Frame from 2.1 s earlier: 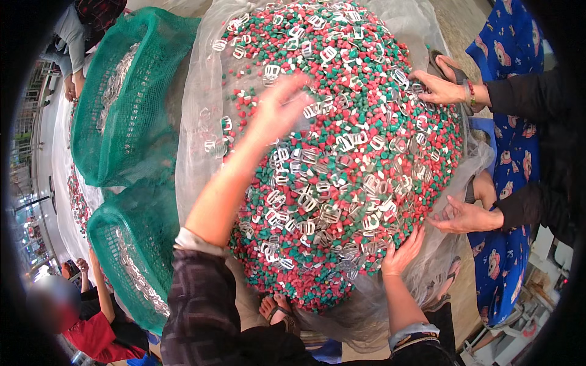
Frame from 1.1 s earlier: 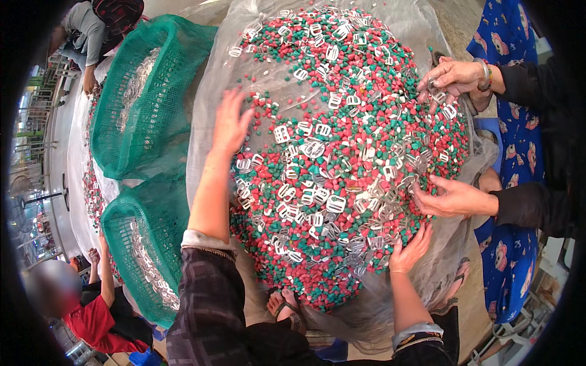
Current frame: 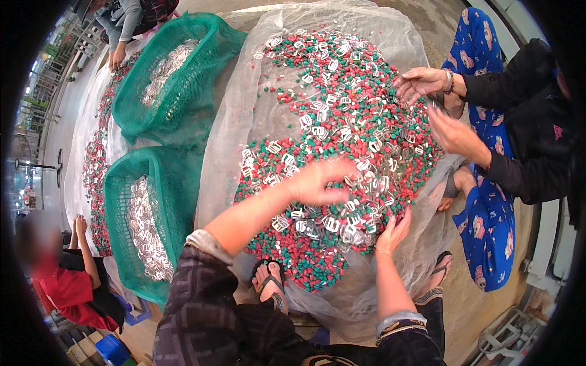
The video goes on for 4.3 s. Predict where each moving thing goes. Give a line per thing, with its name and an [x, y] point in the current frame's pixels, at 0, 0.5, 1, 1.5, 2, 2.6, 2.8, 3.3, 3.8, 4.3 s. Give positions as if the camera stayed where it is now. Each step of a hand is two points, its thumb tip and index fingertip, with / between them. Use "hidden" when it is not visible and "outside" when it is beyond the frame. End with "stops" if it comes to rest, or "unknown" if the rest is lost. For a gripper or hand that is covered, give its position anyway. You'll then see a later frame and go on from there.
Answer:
silver metal buckle: hidden hidden [350, 214] [361, 222] [346, 228] [341, 250] [343, 256] [345, 266] [335, 248] [338, 236]
left hand: [346, 197]/[357, 175] [332, 168]/[340, 152] [338, 222]/[356, 209] [357, 236]/[365, 220] [340, 237]/[352, 219] [331, 250]/[339, 238] [329, 259]/[339, 246] [332, 269]/[335, 257] [321, 240]/[327, 235] [329, 245]/[314, 246]
right hand: [393, 216]/[409, 207] [385, 230]/[400, 223] [367, 215]/[362, 208] [371, 231]/[371, 225] [354, 229]/[347, 227] [351, 246]/[348, 240] [352, 256]/[349, 245] [355, 265]/[348, 254] [345, 252]/[341, 248] [339, 239]/[340, 241]

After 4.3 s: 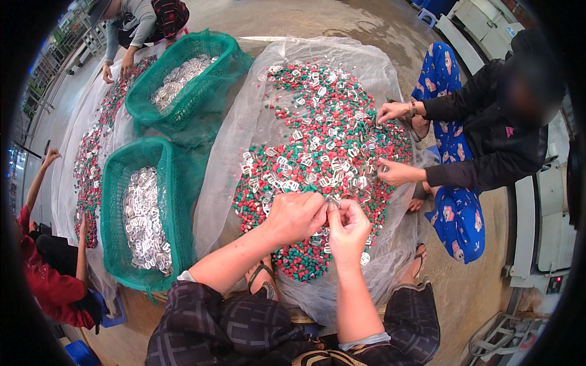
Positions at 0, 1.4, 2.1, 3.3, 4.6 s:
left hand: [325, 206]/[313, 207] [284, 221]/[281, 213] [313, 243]/[328, 239] [290, 242]/[291, 234] [300, 231]/[300, 223]
right hand: [332, 204]/[333, 206] [386, 231]/[386, 231] [359, 246]/[375, 235] [307, 242]/[313, 238] [323, 255]/[328, 249]

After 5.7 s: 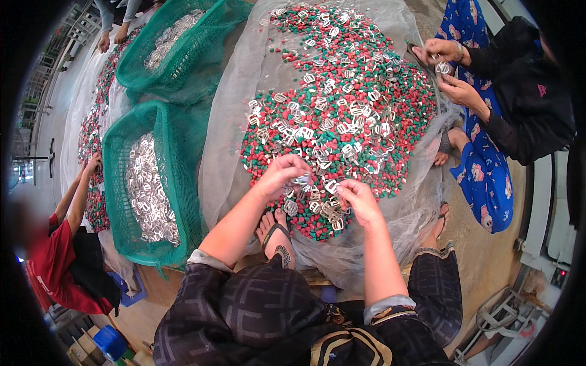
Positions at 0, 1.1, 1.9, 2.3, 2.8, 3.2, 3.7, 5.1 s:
bunch of silver metal buckles: [300, 180] hidden [278, 191] [288, 195] [286, 197] [284, 197] [279, 194] [276, 191]
bunch of silver metal buckles: [333, 188] [362, 195] [360, 198] [342, 200] [332, 208] [346, 194] [350, 198] [335, 206]
left hand: [305, 171]/[302, 170] [296, 177]/[294, 170] [288, 187]/[277, 185] [288, 207]/[284, 198] [285, 203]/[283, 192] [287, 201]/[281, 187] [280, 201]/[275, 190] [278, 196]/[277, 185]
right hand: [337, 188]/[335, 190] [364, 176]/[360, 179] [357, 182]/[356, 186] [342, 199]/[345, 198] [331, 210]/[337, 203] [343, 193]/[352, 193] [345, 201]/[354, 199] [339, 206]/[340, 205]

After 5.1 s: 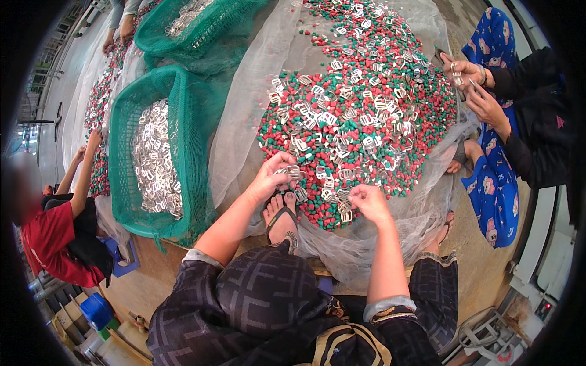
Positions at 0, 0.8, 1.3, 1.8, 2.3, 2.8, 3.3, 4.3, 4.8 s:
bunch of silver metal buckles: [289, 174] [292, 182] [295, 191] [279, 177] [268, 167] [278, 170] [286, 181] hidden hidden
bunch of silver metal buckles: [346, 197] [344, 197] [348, 188] [355, 209] [351, 212] [354, 205] [331, 186] hidden hidden
left hand: [291, 179]/[292, 168] [291, 190]/[301, 177] [306, 202]/[304, 193] [286, 174]/[285, 164] [271, 168]/[269, 160] [281, 179]/[277, 166] [287, 181]/[285, 172] [194, 14]/[196, 18] [328, 200]/[332, 191]
right hand: [350, 198]/[351, 197] [341, 202]/[348, 195] [352, 188]/[353, 188] [348, 219]/[357, 220] [348, 221]/[353, 223] [357, 207]/[358, 211] [332, 188]/[331, 192] [389, 178]/[381, 183] [355, 196]/[363, 192]

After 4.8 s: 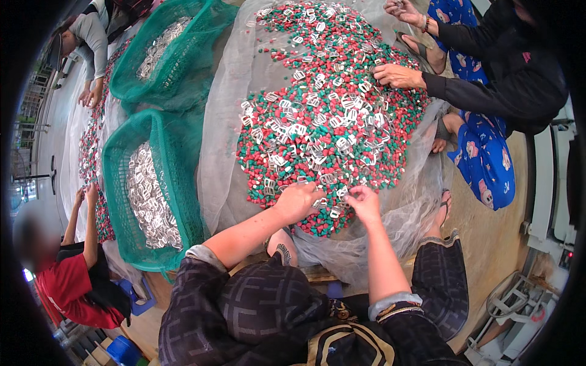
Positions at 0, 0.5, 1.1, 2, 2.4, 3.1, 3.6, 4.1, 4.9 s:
handful of silver metal buckles: hidden [298, 191] [308, 192] [314, 190] [314, 188] [314, 198] [298, 183] [318, 189] [297, 205]
handful of silver metal buckles: [343, 192] [361, 202] [350, 199] [329, 191] [330, 187] [326, 203] [320, 201] [332, 205] [363, 191]
left hand: [316, 207]/[318, 198] [309, 198]/[306, 191] [309, 186]/[306, 192] [317, 196]/[317, 190] [315, 193]/[314, 189] [315, 201]/[316, 198] [299, 182]/[301, 181] [320, 191]/[315, 190] [299, 212]/[296, 204]
right hand: [343, 198]/[350, 192] [363, 195]/[360, 195] [349, 199]/[350, 203] [327, 194]/[330, 193] [333, 184]/[330, 182] [327, 196]/[325, 197] [324, 195]/[320, 191] [342, 179]/[320, 182] [362, 188]/[362, 198]

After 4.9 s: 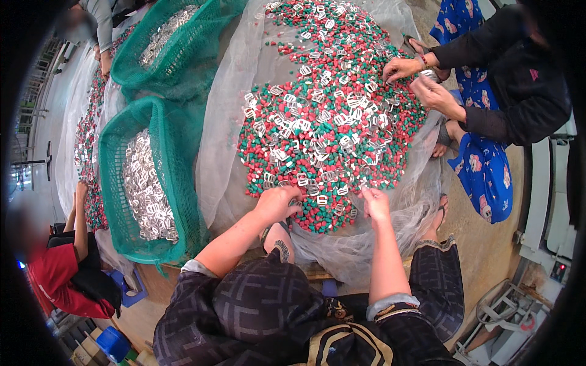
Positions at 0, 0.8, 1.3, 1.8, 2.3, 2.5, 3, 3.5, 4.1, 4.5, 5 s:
handful of silver metal buckles: [297, 200] [286, 194] [276, 181] [310, 189] [299, 182] [300, 179] hidden hidden hidden [291, 194] [265, 182]
handful of silver metal buckles: [363, 190] [354, 201] [357, 200] [356, 216] [357, 222] [358, 224] [354, 220] [348, 209] [329, 206] [328, 212] [329, 215]
left hand: [298, 208]/[295, 199] [290, 186]/[292, 188] [275, 179]/[272, 179] [308, 195]/[312, 184] [298, 190]/[294, 179] [301, 189]/[299, 174] [308, 195]/[307, 184] [291, 201]/[294, 187] [284, 207]/[283, 195] [296, 200]/[287, 193] [265, 188]/[261, 177]
right hand: [362, 187]/[361, 197] [359, 201]/[353, 207] [362, 199]/[359, 206] [350, 223]/[360, 213] [351, 229]/[361, 221] [351, 230]/[363, 224] [350, 214]/[356, 214] [337, 210]/[343, 209] [324, 208]/[332, 202] [325, 200]/[318, 193] [322, 198]/[319, 202]

